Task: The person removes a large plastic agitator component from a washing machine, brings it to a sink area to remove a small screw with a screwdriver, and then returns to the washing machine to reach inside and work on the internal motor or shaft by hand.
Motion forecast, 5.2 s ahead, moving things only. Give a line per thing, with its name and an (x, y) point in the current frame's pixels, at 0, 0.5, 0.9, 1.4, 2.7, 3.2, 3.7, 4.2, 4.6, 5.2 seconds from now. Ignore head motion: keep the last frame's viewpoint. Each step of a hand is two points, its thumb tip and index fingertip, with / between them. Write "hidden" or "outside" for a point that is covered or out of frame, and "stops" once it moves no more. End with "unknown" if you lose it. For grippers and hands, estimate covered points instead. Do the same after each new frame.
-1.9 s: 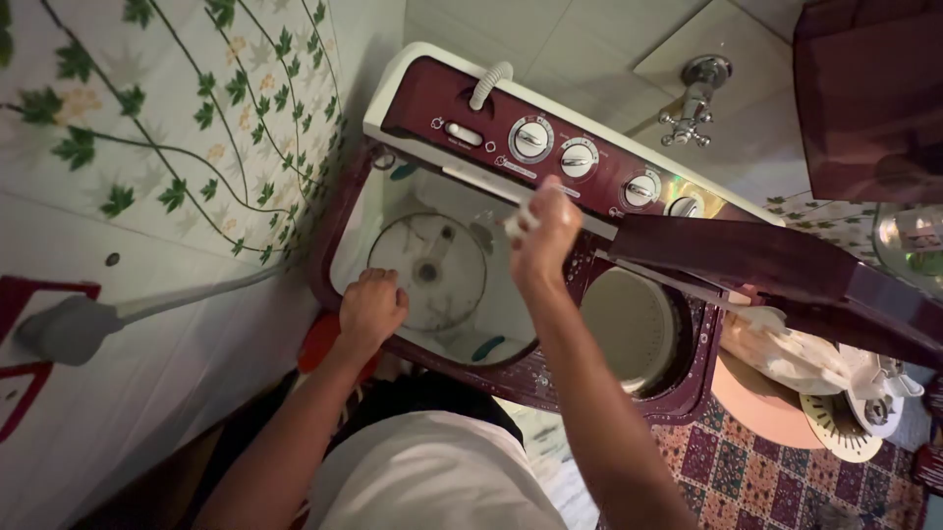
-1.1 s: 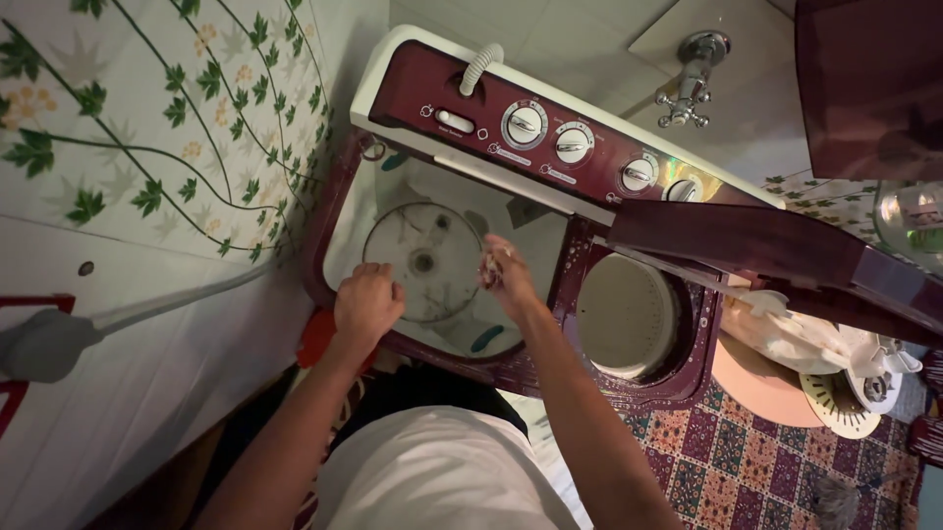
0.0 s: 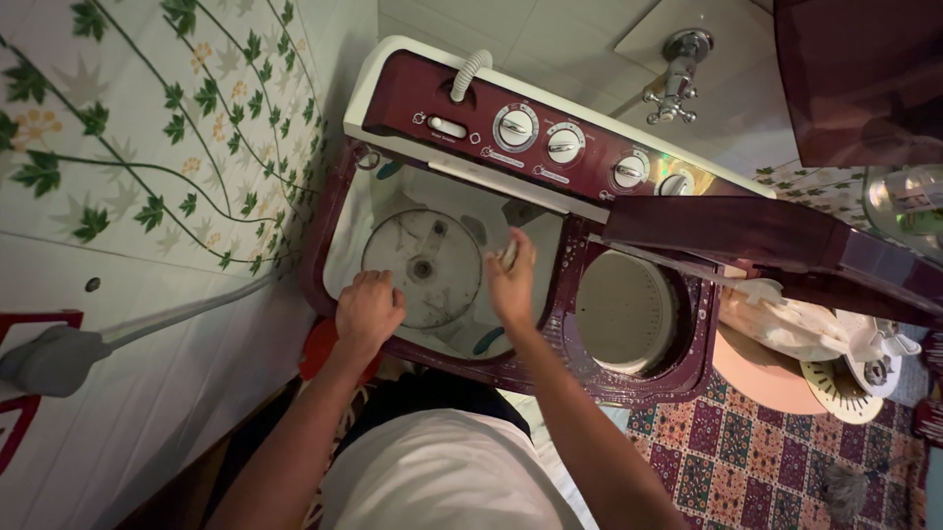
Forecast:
small crumpled whitish rag: (508, 255) (494, 309) (599, 351) (646, 381) (569, 379) stops
small round grey cap: (875, 372) (875, 372) (875, 372) (875, 372) (875, 372) (875, 372) (875, 372) (875, 372) (875, 372) (871, 399)
left hand: (394, 290)/(384, 283) (398, 292)/(387, 272) (451, 319)/(446, 294) (598, 380)/(596, 359) (571, 445)/(571, 421) (654, 488)/(652, 470) outside (781, 524)/(774, 506) (859, 495)/(857, 476) (853, 452)/(844, 431)
right hand: (494, 260)/(511, 235) (494, 320)/(498, 293) (605, 357)/(617, 339) (663, 393)/(667, 373) (690, 504)/(690, 490) outside outside outside (871, 510)/(859, 498) (859, 409)/(850, 400)

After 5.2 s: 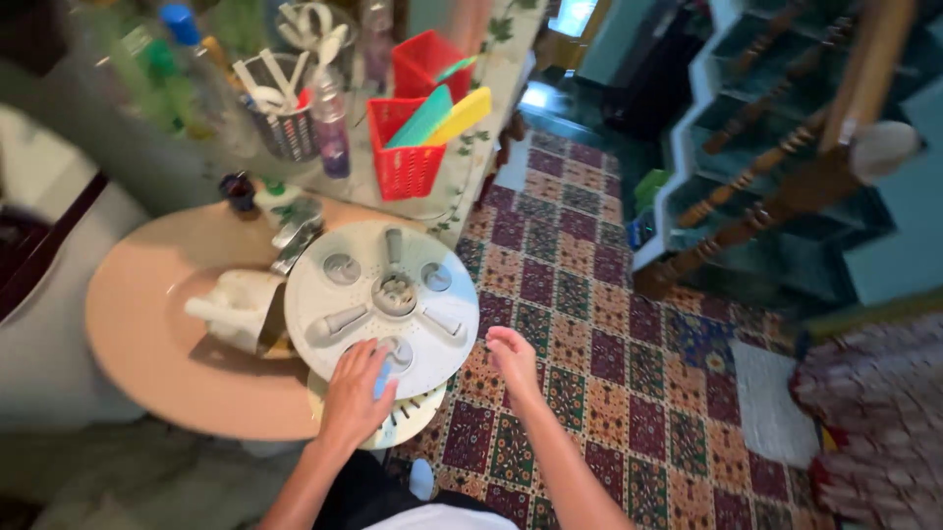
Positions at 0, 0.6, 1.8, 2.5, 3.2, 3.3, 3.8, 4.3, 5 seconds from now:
white round plastic agitator disc: (386, 305) (386, 305) (386, 305) (386, 305) (437, 297) (445, 308) (395, 370) (44, 529) outside
small round grey cap: (368, 313) (399, 335) (395, 392) stops
left hand: (392, 383)/(383, 348) (406, 362)/(381, 321) (398, 410)/(380, 390) (339, 364)/(323, 353) (374, 355)/(358, 332) (379, 377)/(361, 350) (314, 488)/(290, 453) outside outside
right hand: (491, 345)/(489, 334) (499, 316)/(495, 308) (503, 314)/(497, 306) (515, 290)/(507, 289) (516, 317)/(503, 294) (526, 320)/(510, 304) (510, 343)/(497, 326) (208, 441)/(212, 415) outside

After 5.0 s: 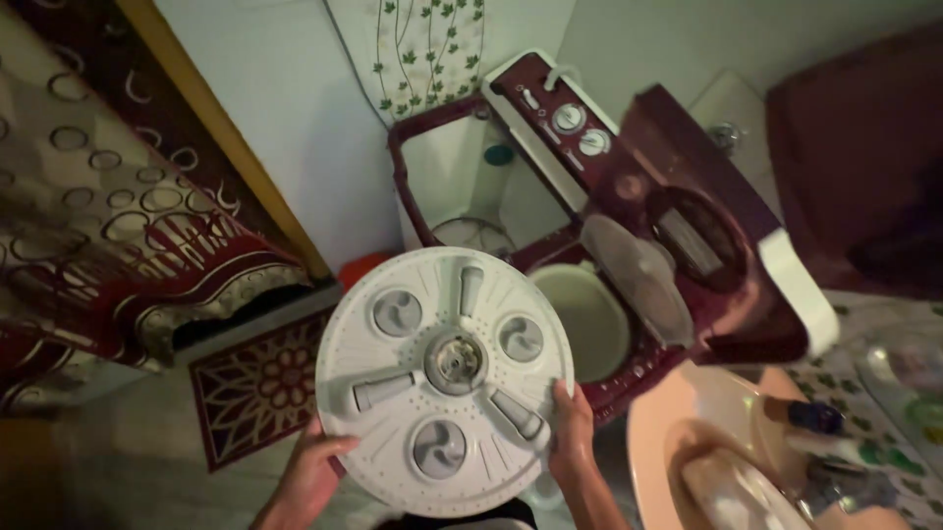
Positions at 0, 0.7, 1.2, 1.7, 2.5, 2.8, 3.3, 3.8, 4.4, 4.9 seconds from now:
white round plastic agitator disc: (448, 378) (432, 108) (499, 94) (513, 120) (511, 163) (513, 168) (508, 201) (507, 211) stops
left hand: (354, 439)/(353, 392) (381, 147)/(393, 138) (494, 48)/(493, 76) (504, 86)/(497, 107) (499, 161)/(503, 165) (501, 169)/(502, 171) (488, 212)/(487, 214) (478, 227)/(480, 218) (494, 217)/(503, 214) (485, 214)/(491, 203)
right hand: (559, 381)/(548, 372) (517, 183)/(532, 182) (536, 172)/(537, 179) (545, 184)/(550, 196) (514, 221)/(530, 211) (498, 232)/(513, 227) (492, 238)/(519, 228) (491, 225)/(516, 222) (518, 258)/(537, 268) (521, 264)/(537, 274)

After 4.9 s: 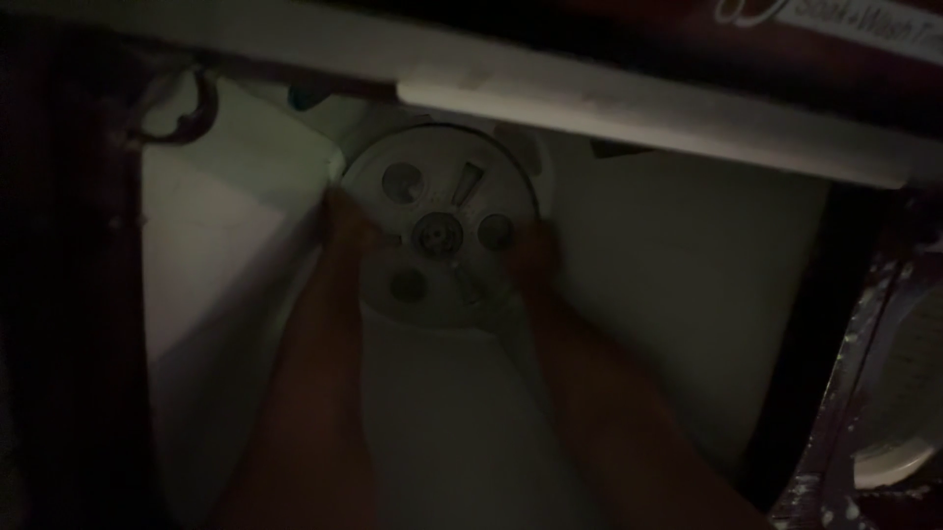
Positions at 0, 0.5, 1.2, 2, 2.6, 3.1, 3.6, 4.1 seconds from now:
left hand: (381, 228)/(362, 195) (384, 233)/(368, 200) (410, 237)/(397, 206) (382, 217)/(359, 229) (376, 196)/(338, 161) (418, 244)/(402, 193) (426, 204)/(426, 154) (379, 214)/(360, 171)
right hand: (505, 237)/(532, 219) (512, 234)/(536, 218) (484, 230)/(495, 202) (481, 234)/(487, 211) (466, 255)/(475, 235) (509, 254)/(518, 244) (475, 274)/(483, 262) (506, 260)/(515, 256)

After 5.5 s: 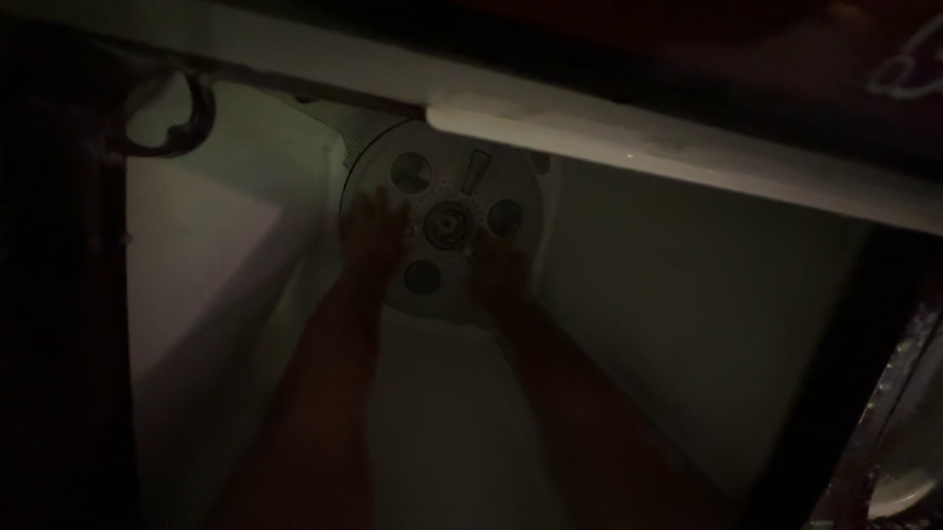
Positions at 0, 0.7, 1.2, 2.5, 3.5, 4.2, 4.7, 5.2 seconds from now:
white round plastic agitator disc: (446, 224) (444, 220) (448, 260) stops
left hand: (406, 245)/(406, 203) (401, 236)/(414, 193) (418, 248)/(409, 222) outside outside outside outside outside
right hand: (482, 258)/(488, 255) (478, 271)/(482, 269) (488, 289)/(492, 289) outside outside outside outside outside

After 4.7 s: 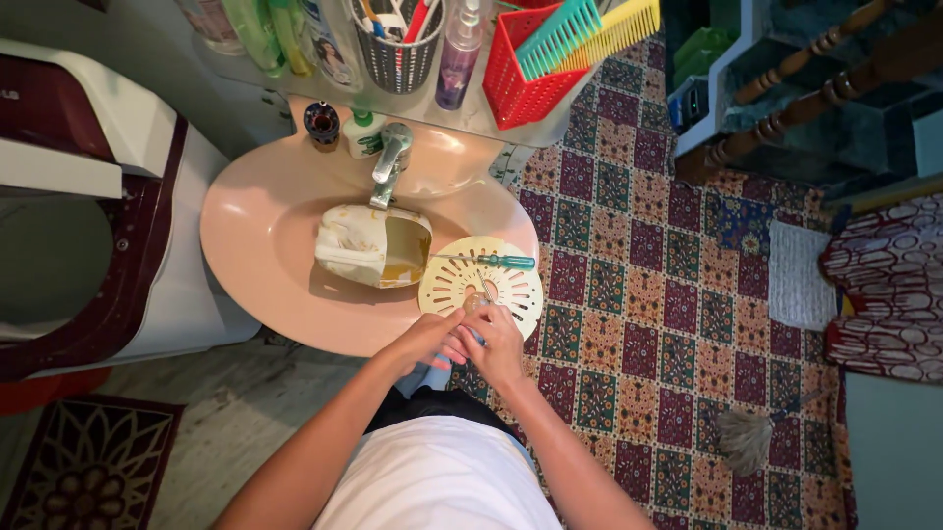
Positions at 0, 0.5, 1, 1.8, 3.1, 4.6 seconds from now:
green-handled screwdriver: (491, 261) (491, 261) (490, 260) (227, 444) outside outside
small metal screw: hidden hidden hidden (197, 383) outside outside
left hand: (459, 311)/(464, 340) (438, 319)/(445, 327) (392, 325)/(405, 325) (190, 388)/(199, 381) outside outside
right hand: (462, 330)/(464, 322) (489, 291)/(490, 276) (515, 271)/(512, 256) (321, 423)/(319, 396) outside outside

